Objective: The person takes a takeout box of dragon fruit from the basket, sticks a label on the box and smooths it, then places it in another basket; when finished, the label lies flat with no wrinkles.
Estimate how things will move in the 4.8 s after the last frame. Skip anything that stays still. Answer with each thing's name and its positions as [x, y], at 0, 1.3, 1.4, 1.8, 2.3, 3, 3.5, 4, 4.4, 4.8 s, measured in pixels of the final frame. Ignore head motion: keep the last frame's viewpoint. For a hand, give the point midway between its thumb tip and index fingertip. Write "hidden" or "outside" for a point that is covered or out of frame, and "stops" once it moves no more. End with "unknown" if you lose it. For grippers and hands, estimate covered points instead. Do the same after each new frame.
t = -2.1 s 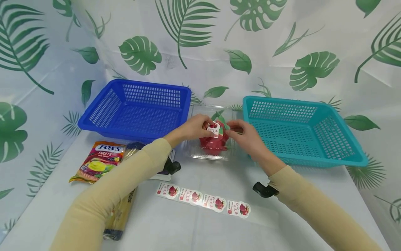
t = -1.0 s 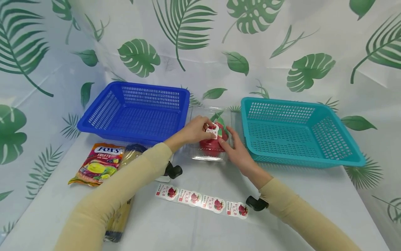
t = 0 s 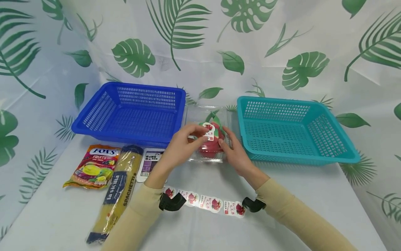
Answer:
clear plastic takeout box of dragon fruit: [208, 136] [216, 116] [223, 110] [240, 90] [250, 88] [269, 94] [280, 103] [291, 117] [289, 125] [286, 128]
white and red dragon fruit label sticker: [209, 132] [221, 115] [228, 108] [246, 88] [255, 86] [272, 92] [285, 101] [294, 113] [292, 120] [288, 123]
left hand: [214, 134] [230, 174] [235, 181] [245, 145] [251, 131] stops
right hand: [228, 133] [245, 117] [252, 112] [268, 96] [280, 93] [298, 96] [309, 101] [321, 110] [318, 116] [314, 119]

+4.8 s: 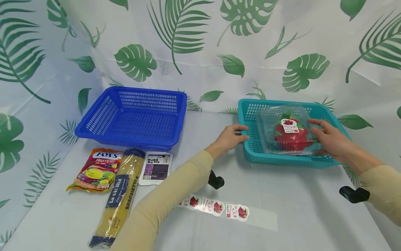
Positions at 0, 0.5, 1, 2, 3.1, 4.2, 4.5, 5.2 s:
right hand: [316, 122] [314, 128] [311, 132] [314, 134] [312, 134] stops

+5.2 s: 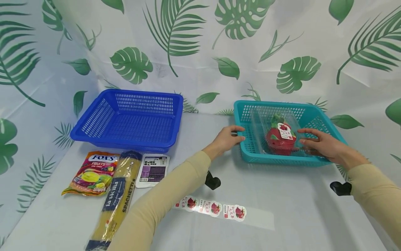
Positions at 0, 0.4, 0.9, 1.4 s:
left hand: [252, 134] [252, 134] [246, 128] [229, 117]
right hand: [304, 136] [304, 135] [308, 131] [304, 115]

